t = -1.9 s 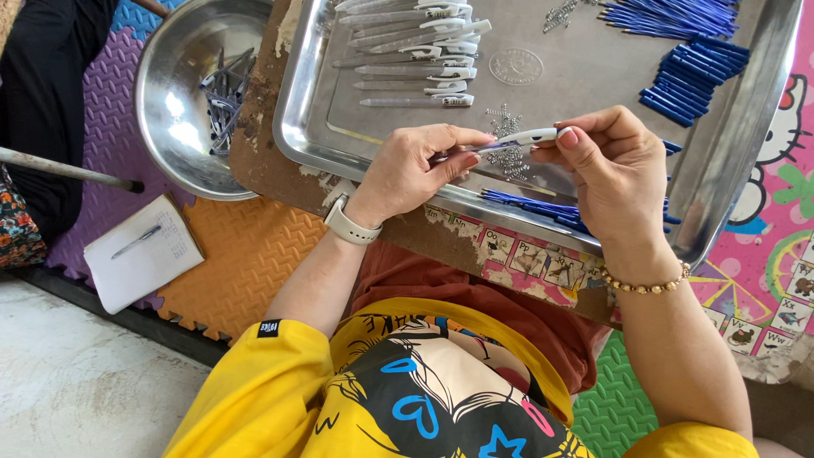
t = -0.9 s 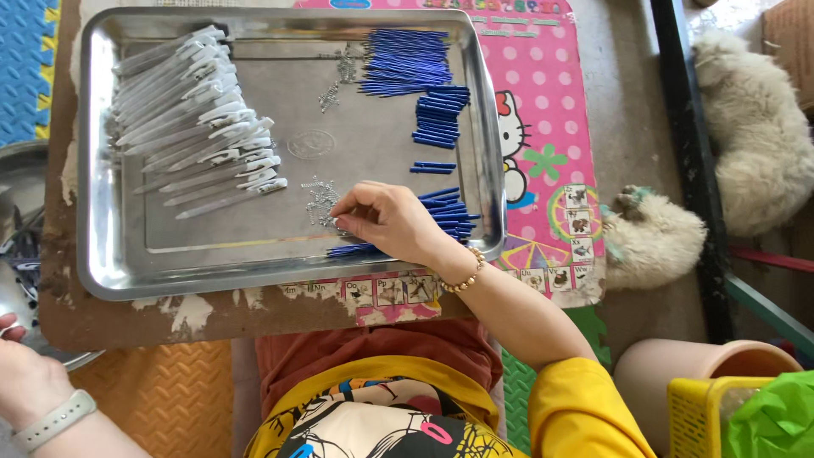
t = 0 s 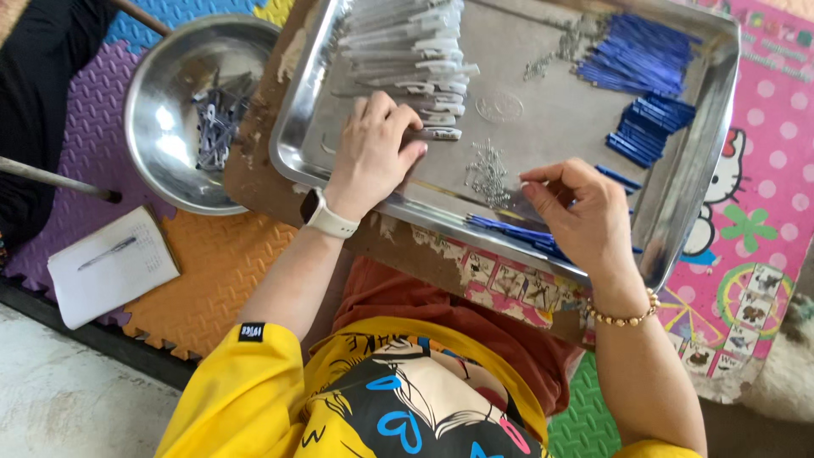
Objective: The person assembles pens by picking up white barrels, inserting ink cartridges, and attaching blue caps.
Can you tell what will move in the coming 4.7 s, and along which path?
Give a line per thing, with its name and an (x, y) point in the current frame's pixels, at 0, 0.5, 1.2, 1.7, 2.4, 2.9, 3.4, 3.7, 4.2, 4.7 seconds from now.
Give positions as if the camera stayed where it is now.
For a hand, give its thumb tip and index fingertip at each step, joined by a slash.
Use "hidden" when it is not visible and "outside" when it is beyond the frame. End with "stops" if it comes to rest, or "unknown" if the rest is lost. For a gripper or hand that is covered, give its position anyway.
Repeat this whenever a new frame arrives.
white pen barrel: (417, 132) (447, 156) (449, 171) (451, 177) (449, 181) (441, 165) (448, 178) stops
thin blue ink cartridge: hidden hidden hidden hidden hidden hidden (514, 213) (508, 216) (531, 207) (530, 208)
left hand: (418, 145)/(413, 130) (453, 164)/(447, 154) (458, 175)/(464, 165) (460, 182)/(468, 172) (460, 191)/(468, 181) (446, 182)/(456, 164) (459, 188)/(469, 176) stops
right hand: (524, 186)/(527, 178) (519, 199)/(520, 190) (517, 198)/(517, 192) (518, 196)/(518, 190) (533, 187)/(534, 181) (545, 224)/(550, 218) (532, 230)/(537, 230) (524, 233)/(528, 227) (552, 221)/(554, 220) (554, 221)/(556, 220)

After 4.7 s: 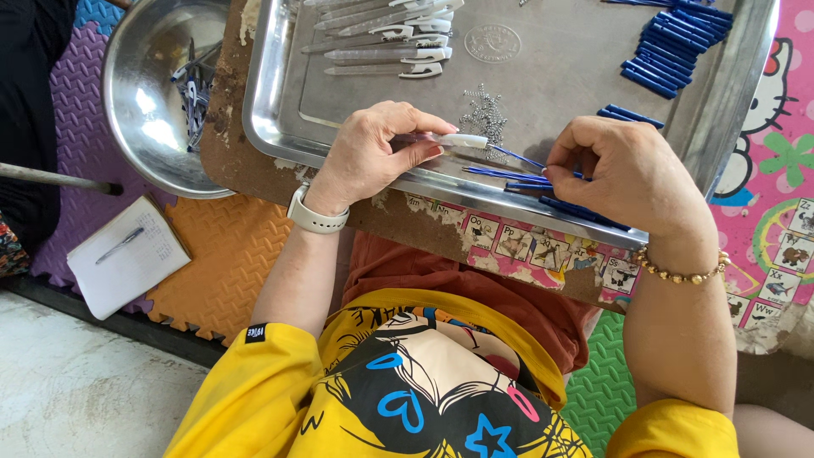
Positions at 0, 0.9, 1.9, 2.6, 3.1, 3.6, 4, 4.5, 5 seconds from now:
white pen barrel: (430, 139) (391, 102) (425, 136) (427, 137) (431, 141) (431, 140) (425, 137) (436, 144) (440, 147)
blue pen cap: hidden (601, 152) (601, 152) (594, 149) (525, 149) (511, 143) (499, 137) (489, 143) (490, 147)
left hand: (445, 148)/(454, 132) (392, 126)/(395, 112) (437, 148)/(448, 128) (439, 148)/(450, 130) (444, 149)/(454, 134) (442, 148)/(452, 132) (437, 144)/(448, 130) (448, 152)/(454, 133) (451, 157)/(458, 136)
right hand: (555, 174)/(558, 172) (647, 91)/(658, 88) (633, 119)/(635, 113) (599, 154)/(601, 144) (533, 155)/(526, 147) (506, 145)/(504, 132) (514, 144)/(521, 137) (491, 146)/(497, 135) (491, 147)/(496, 137)

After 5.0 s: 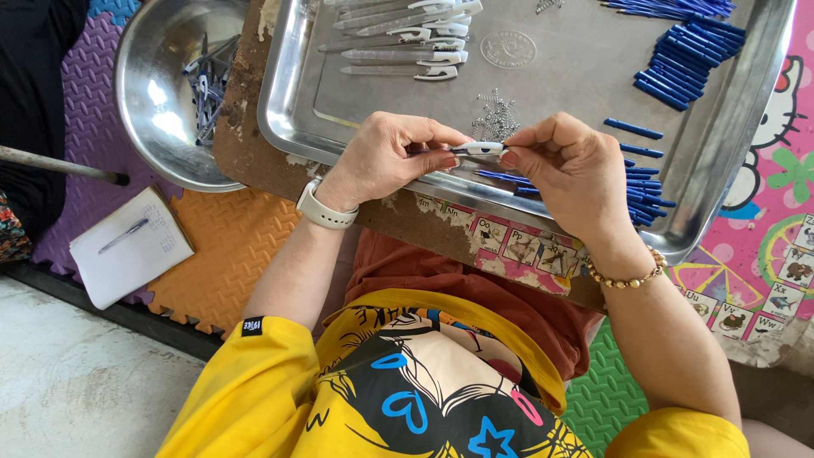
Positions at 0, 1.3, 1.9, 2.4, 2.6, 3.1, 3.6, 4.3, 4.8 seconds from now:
white pen barrel: (454, 149) (454, 149) (453, 152) (452, 151) (459, 146) (415, 95) (142, 104) hidden hidden
left hand: (465, 159)/(473, 139) (463, 161)/(470, 144) (463, 163)/(470, 146) (466, 163)/(471, 144) (466, 162)/(473, 141) (405, 112)/(428, 98) (146, 128)/(133, 105) (467, 115)/(479, 93) (489, 128)/(496, 120)
right hand: (505, 151)/(510, 142) (513, 148)/(515, 144) (513, 143)/(518, 152) (512, 142)/(512, 150) (526, 137)/(526, 143) (617, 111)/(615, 106) (517, 190)/(517, 181) (585, 139)/(584, 142) (605, 137)/(610, 136)

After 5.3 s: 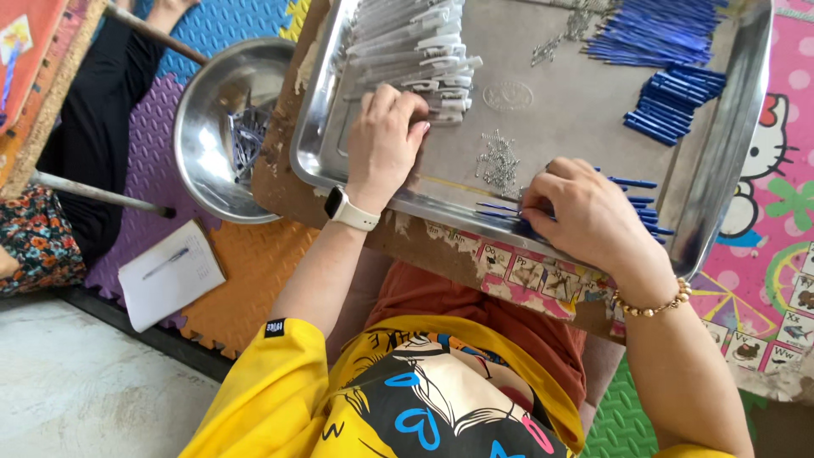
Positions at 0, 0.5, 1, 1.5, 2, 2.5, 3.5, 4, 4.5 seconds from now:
white pen barrel: (420, 114) (447, 141) (464, 167) (464, 168) (467, 176) (470, 186) (460, 167) stops
thin blue ink cartridge: hidden hidden hidden hidden hidden hidden (537, 167) (541, 185) (540, 176)
left hand: (426, 128)/(419, 114) (451, 145)/(445, 136) (469, 168)/(479, 158) (469, 171)/(478, 158) (472, 178)/(484, 168) (472, 179)/(491, 175) (457, 166)/(476, 157) stops
right hand: (527, 210)/(531, 209) (527, 200)/(527, 187) (533, 197)/(532, 184) (534, 181)/(525, 153) (527, 183)/(522, 174) (514, 189)/(519, 176) (553, 180)/(540, 167) (545, 186)/(526, 179) (552, 183)/(534, 172)

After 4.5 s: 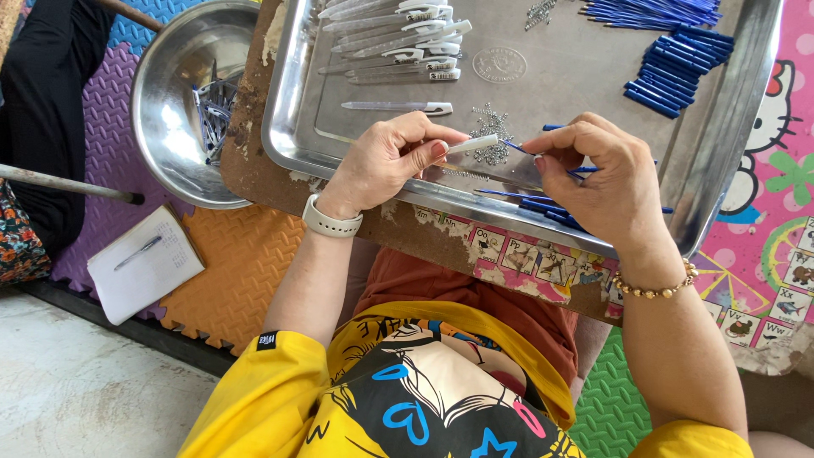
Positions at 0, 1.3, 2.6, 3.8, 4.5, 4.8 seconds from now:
white pen barrel: (452, 149) (432, 143) (457, 157) (464, 158) (159, 93) hidden
blue pen cap: (560, 127) (572, 130) (531, 139) (514, 143) hidden hidden
left hand: (448, 147)/(468, 139) (424, 142)/(448, 133) (453, 162)/(474, 153) (454, 159)/(475, 174) (169, 125)/(167, 100) (136, 122)/(99, 102)
right hand: (547, 162)/(528, 151) (578, 144)/(576, 116) (537, 140)/(559, 119) (515, 143)/(517, 140) (503, 177)/(502, 171) (486, 180)/(491, 173)

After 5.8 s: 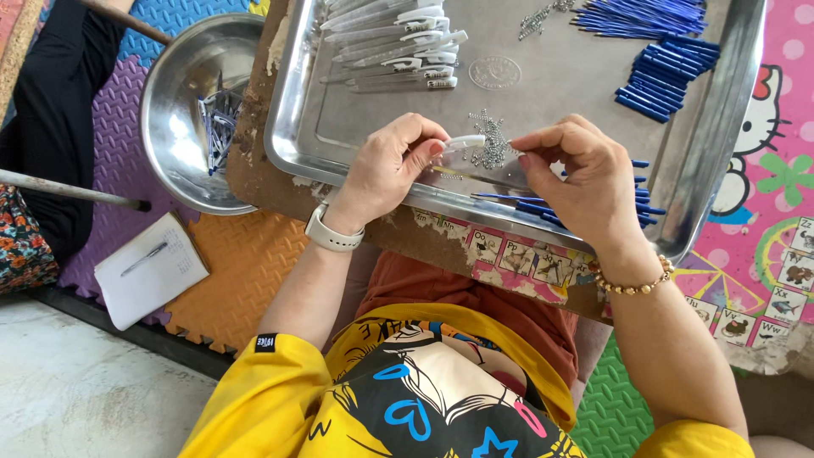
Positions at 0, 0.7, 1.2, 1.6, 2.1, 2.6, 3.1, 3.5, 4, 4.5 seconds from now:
white pen barrel: (440, 149) (453, 154) (458, 162) (454, 161) (453, 151) (449, 145) (448, 148) (444, 152) (447, 163) (442, 159)
thin blue ink cartridge: hidden hidden hidden hidden (515, 200) (515, 200) (515, 200) (515, 200) (501, 185) (490, 179)
left hand: (444, 142)/(450, 143) (459, 150)/(464, 151) (464, 157)/(470, 157) (454, 164)/(466, 159) (450, 152)/(459, 148) (449, 144)/(456, 141) (449, 151)/(456, 148) (446, 150)/(455, 150) (460, 179)/(469, 171) (453, 164)/(466, 160)
right hand: (524, 159)/(518, 146) (520, 168)/(513, 157) (514, 166)/(519, 153) (538, 159)/(552, 159) (587, 181)/(598, 167) (583, 178)/(587, 175) (550, 202)/(550, 197) (551, 205)/(547, 196) (532, 195)/(530, 189) (504, 202)/(506, 183)

